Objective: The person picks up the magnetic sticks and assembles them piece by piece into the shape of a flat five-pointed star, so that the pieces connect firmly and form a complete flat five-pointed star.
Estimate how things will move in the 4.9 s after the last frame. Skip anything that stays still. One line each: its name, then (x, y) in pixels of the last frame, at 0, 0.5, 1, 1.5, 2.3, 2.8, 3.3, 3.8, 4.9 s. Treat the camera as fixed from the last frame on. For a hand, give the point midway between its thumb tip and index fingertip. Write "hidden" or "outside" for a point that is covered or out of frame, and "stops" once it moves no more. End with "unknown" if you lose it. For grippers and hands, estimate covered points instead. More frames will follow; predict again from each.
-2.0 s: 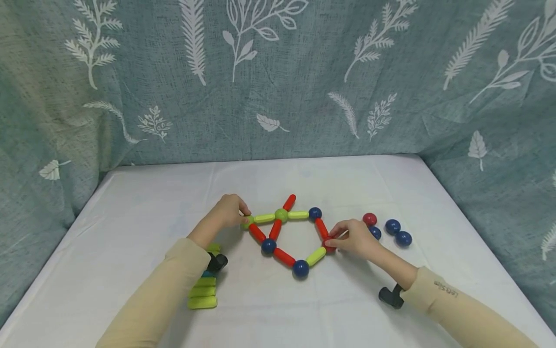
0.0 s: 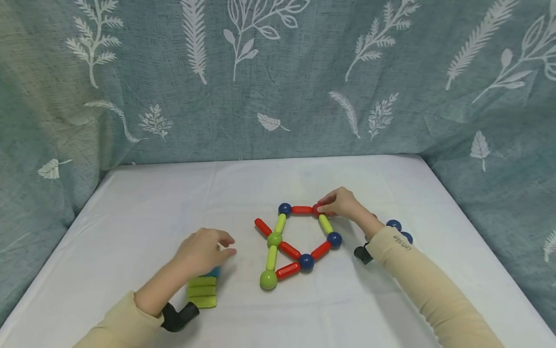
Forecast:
magnetic stick-and-ball star assembly: (275, 239) (275, 240) (275, 240) (275, 239) (274, 239) (274, 239) (274, 239) (274, 236) (281, 223)
lime green magnetic stick: (210, 248) (210, 248) (221, 229) (265, 209) (270, 212) (271, 212) (269, 213) (275, 210) (306, 209)
left hand: (226, 247) (196, 244) (209, 227) (250, 206) (255, 210) (259, 220) (261, 278) (251, 273) (236, 223)
right hand: (307, 206) (308, 206) (307, 206) (307, 206) (307, 206) (307, 206) (307, 205) (311, 212) (319, 250)

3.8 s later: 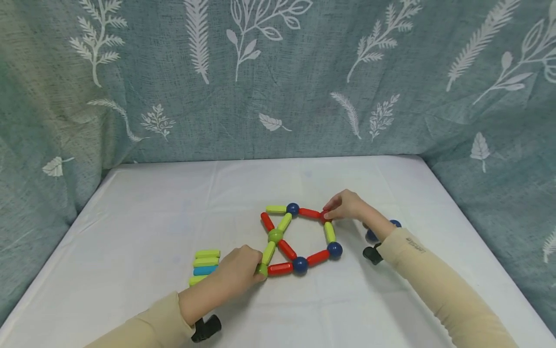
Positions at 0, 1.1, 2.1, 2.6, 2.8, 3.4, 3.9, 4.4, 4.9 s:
magnetic stick-and-ball star assembly: (275, 236) (282, 222) stops
lime green magnetic stick: (276, 210) (307, 209) stops
dark blue magnetic ball: (407, 238) (407, 238) (407, 238) (404, 240) (404, 240) (382, 205) (312, 192) (297, 198) (298, 199)
left hand: (252, 272) (237, 223) stops
right hand: (312, 212) (319, 250) (363, 222) (390, 230) (389, 234) (367, 201) (300, 189) (286, 195) (291, 198)

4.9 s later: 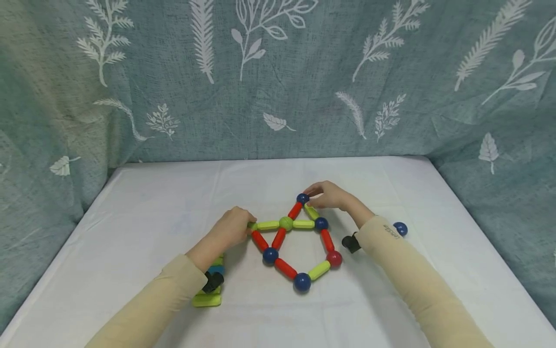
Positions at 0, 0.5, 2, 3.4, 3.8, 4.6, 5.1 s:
magnetic stick-and-ball star assembly: (286, 223) (286, 224) (277, 244) stops
lime green magnetic stick: (311, 212) (311, 212) (272, 217) stops
dark blue magnetic ball: (302, 199) (303, 199) (254, 220) stops
lime green magnetic stick: (218, 255) (218, 255) (218, 255) (212, 253) (222, 230) (292, 198) (292, 200)
left hand: (243, 225) (244, 225) (261, 285) (201, 252) (212, 229) (278, 202) (278, 203)
right hand: (295, 199) (317, 231) (312, 209) stops

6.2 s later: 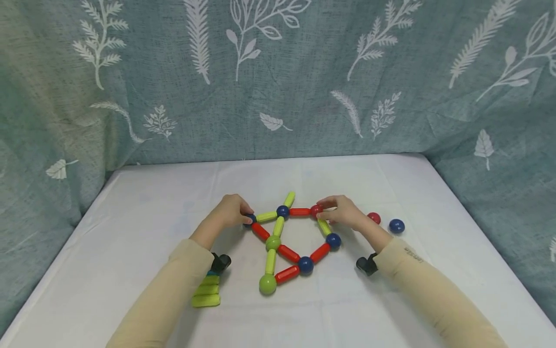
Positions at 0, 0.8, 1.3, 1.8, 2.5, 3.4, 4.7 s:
magnetic stick-and-ball star assembly: (273, 243) (277, 248) (293, 258) (302, 259) stops
lime green magnetic stick: (267, 217) (263, 223) (262, 249) (269, 255) stops
dark blue magnetic ball: (249, 220) (247, 230) (256, 267) (265, 276) stops
lime green magnetic stick: (289, 200) (281, 201) (258, 219) (258, 226) stops
lime green magnetic stick: (208, 262) (208, 262) (208, 262) (208, 262) (210, 261) (254, 211) (268, 210)
left hand: (242, 216) (240, 228) (247, 266) (256, 275) (197, 259) (238, 210) (259, 247)
right hand: (306, 210) (320, 226) (307, 207) stops

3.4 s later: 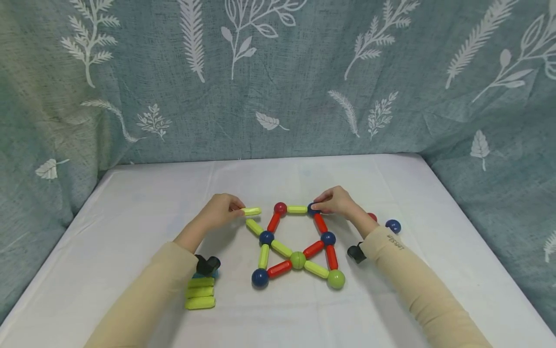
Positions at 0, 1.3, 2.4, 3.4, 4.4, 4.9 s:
magnetic stick-and-ball star assembly: (298, 260) (298, 260) (283, 260) hidden (269, 250) (270, 250)
lime green magnetic stick: (264, 257) (264, 257) (260, 239) (262, 221) stops
dark blue magnetic ball: (260, 278) (260, 278) (247, 251) hidden (246, 225) (247, 225)
lime green magnetic stick: (254, 227) (254, 227) (270, 210) (287, 204) stops
lime green magnetic stick: (250, 212) (263, 211) (287, 203) (304, 204) stops
dark blue magnetic ball: (393, 226) (393, 226) (393, 226) (393, 226) (394, 223) (329, 182)
left hand: (234, 210) (254, 249) (242, 250) unknown
right hand: (302, 204) (302, 204) (317, 222) (324, 238) (375, 217) (316, 182)

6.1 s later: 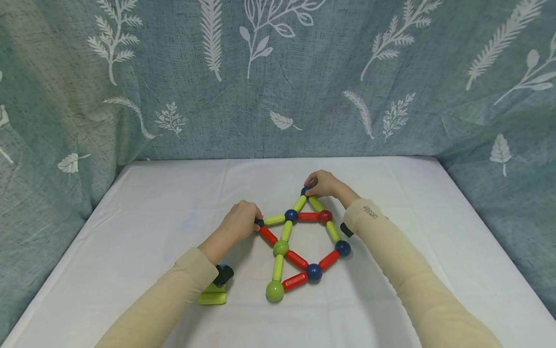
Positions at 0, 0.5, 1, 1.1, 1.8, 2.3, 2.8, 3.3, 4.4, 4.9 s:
magnetic stick-and-ball star assembly: (281, 248) (281, 249) (281, 249) (281, 249) (298, 259) (313, 262) stops
lime green magnetic stick: (275, 220) (275, 220) (275, 220) (275, 220) (273, 241) (280, 255) (282, 260) stops
dark blue magnetic ball: (258, 223) (259, 223) (259, 224) (259, 224) (261, 256) (279, 280) stops
lime green magnetic stick: (300, 203) (300, 203) (300, 203) (300, 203) (280, 211) (271, 226) (271, 226) (271, 226) hidden hidden
lime green magnetic stick: (315, 204) (315, 204) (315, 204) (315, 204) (293, 203) (278, 213) (278, 212) (278, 212) hidden hidden
dark blue magnetic ball: (307, 191) (307, 192) (307, 192) (307, 192) (277, 198) (260, 214) stops
light blue magnetic stick: (222, 267) (222, 267) (222, 267) (222, 267) (222, 267) (222, 267) (220, 268) (218, 269) (306, 196) (304, 198)
left hand: (251, 222) (252, 222) (252, 221) (251, 222) (253, 258) (267, 280) (232, 258) (206, 267) (289, 198) (288, 200)
right hand: (295, 190) (303, 195) (327, 240) (328, 243) (328, 218) (317, 206) stops

